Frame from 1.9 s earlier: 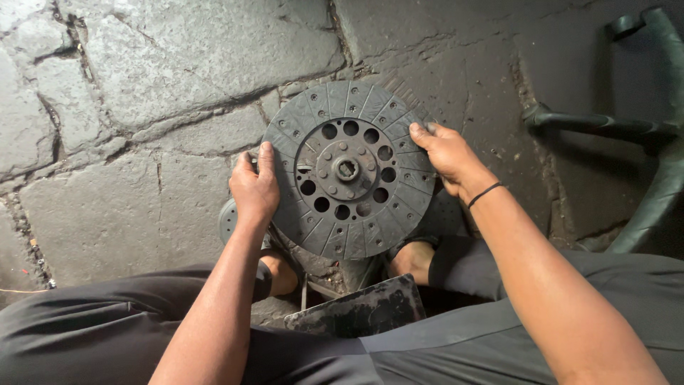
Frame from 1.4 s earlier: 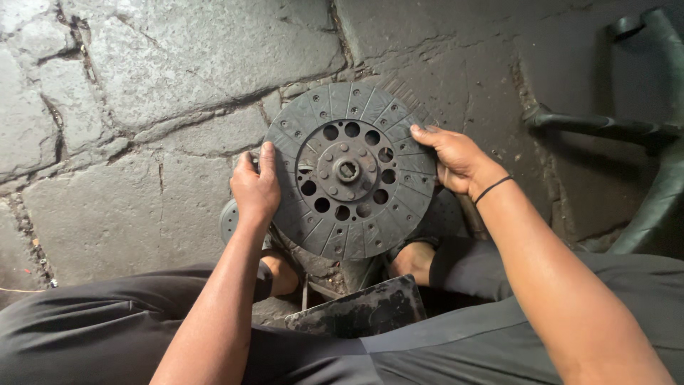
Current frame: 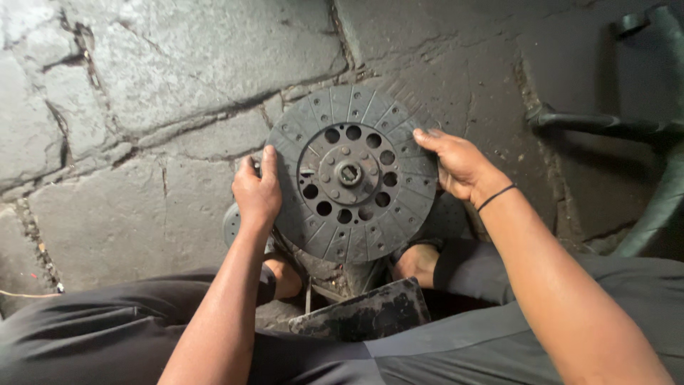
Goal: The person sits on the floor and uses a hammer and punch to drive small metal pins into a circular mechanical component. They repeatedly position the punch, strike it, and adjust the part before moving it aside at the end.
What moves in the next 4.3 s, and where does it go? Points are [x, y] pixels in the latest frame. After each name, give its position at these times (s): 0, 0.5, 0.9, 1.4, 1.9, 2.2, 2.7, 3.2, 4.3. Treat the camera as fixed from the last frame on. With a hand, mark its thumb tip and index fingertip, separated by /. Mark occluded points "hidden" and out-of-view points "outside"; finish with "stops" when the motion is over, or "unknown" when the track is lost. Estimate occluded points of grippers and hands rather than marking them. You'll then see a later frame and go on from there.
steel punch: [256, 166] [255, 164] [258, 163] [255, 164] [253, 161] [253, 162] [256, 165] [253, 164] [237, 162]
left hand: [269, 148]/[263, 165] [269, 146]/[262, 161] [272, 148]/[263, 164] [270, 146]/[262, 162] [272, 147]/[258, 159] [272, 146]/[259, 162] [274, 147]/[258, 163] [273, 148]/[259, 164] [255, 144]/[245, 162]
right hand: [416, 133]/[410, 135] [400, 147]/[408, 137] [422, 131]/[408, 146] [423, 131]/[410, 142] [418, 131]/[405, 143] [414, 139]/[422, 133] [430, 120]/[430, 128] [446, 104]/[414, 114] [439, 112]/[431, 108]

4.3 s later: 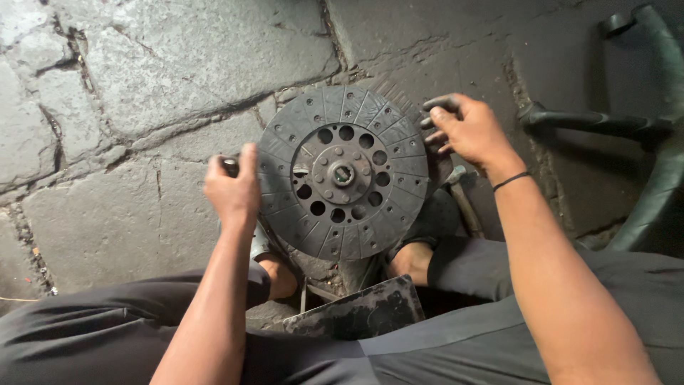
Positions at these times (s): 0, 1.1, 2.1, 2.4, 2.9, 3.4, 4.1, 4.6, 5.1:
wooden-handled hammer: [461, 195] hidden [458, 195] [458, 198] [543, 81] [460, 143] [630, 62] [464, 108] [433, 157]
steel punch: [230, 165] [390, 130] [398, 146] [401, 147] [400, 142] [401, 144] [403, 147] stops
left hand: [248, 146]/[239, 165] [401, 137]/[393, 122] [404, 155]/[394, 144] [407, 156]/[392, 151] [407, 151]/[388, 154] [404, 156]/[389, 152] [406, 159]/[389, 157] [401, 159]/[385, 155] [400, 159]/[387, 158]
right hand: [431, 112]/[423, 107] [409, 143]/[411, 116] [447, 195]/[450, 193] [440, 205]/[454, 206] [516, 109]/[569, 68] [451, 169]/[464, 127] [525, 129]/[567, 89] [463, 154]/[498, 115] [444, 186]/[454, 157]

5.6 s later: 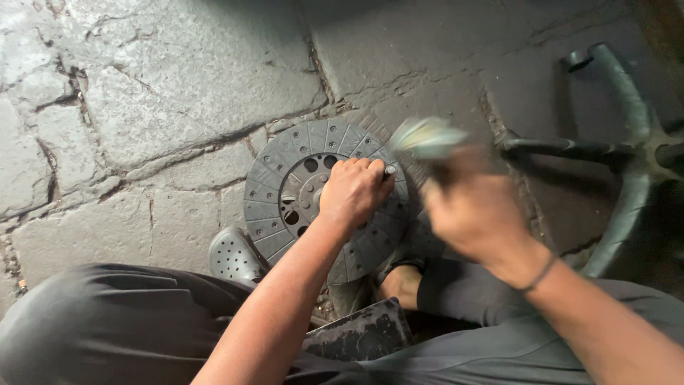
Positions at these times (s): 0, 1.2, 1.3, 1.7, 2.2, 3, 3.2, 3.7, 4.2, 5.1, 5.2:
wooden-handled hammer: [440, 158] [561, 153] [473, 162] [439, 148] [412, 174] [433, 154] [567, 105] [450, 142] [424, 172] [493, 126] [635, 72]
right hand: [426, 181]/[443, 154] [478, 156]/[489, 135] [441, 176]/[443, 156] [439, 174]/[451, 143] [424, 189]/[430, 165] [445, 170]/[449, 147] [484, 121]/[503, 105] [453, 161]/[465, 137] [445, 185]/[443, 173] [484, 146]/[505, 117] [539, 108]/[567, 84]

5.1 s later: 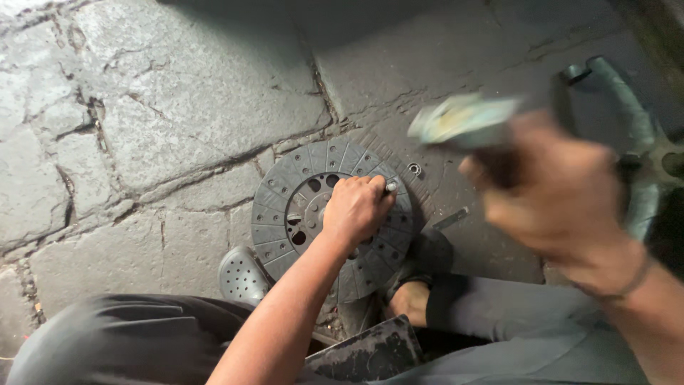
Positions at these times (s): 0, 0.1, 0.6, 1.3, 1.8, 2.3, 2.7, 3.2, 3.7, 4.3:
wooden-handled hammer: [483, 144] [611, 96] [459, 164] [456, 167] [429, 192] [514, 149] [450, 160] [430, 192] [609, 173] [641, 185]
right hand: [475, 163]/[495, 136] [523, 130]/[550, 106] [475, 175]/[478, 157] [470, 159]/[470, 154] [450, 197]/[441, 183] [451, 159]/[458, 143] [464, 169]/[458, 146] [443, 208]/[442, 187] [496, 170]/[493, 179] [536, 182]/[561, 151]

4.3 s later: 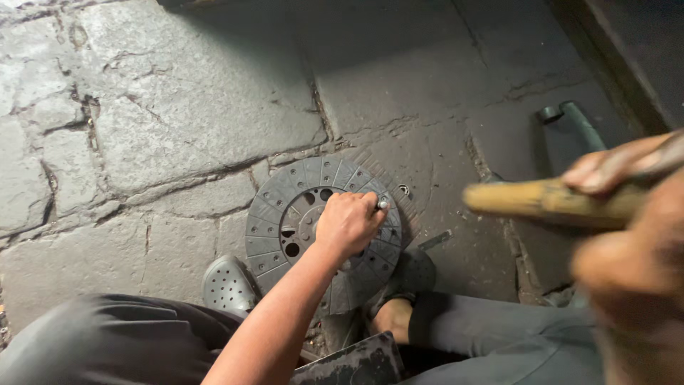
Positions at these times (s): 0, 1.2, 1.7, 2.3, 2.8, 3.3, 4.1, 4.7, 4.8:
wooden-handled hammer: [598, 203] [461, 192] [407, 234] [472, 204] [461, 178] [423, 209] [405, 210] [449, 239] [443, 244]
left hand: [385, 209]/[368, 212] [383, 207]/[368, 207] [381, 206]/[365, 208] [380, 206]/[364, 209] [377, 207]/[362, 206] [379, 207]/[363, 205] [376, 208]/[362, 205] [380, 215]/[370, 200] [380, 214]/[367, 195]
right hand: [512, 198]/[533, 172] [456, 247]/[466, 197] [413, 265]/[428, 239] [409, 232]/[432, 207] [441, 214]/[467, 178] [414, 230]/[431, 198] [405, 231]/[418, 200] [455, 257]/[460, 243] [452, 254]/[456, 239]

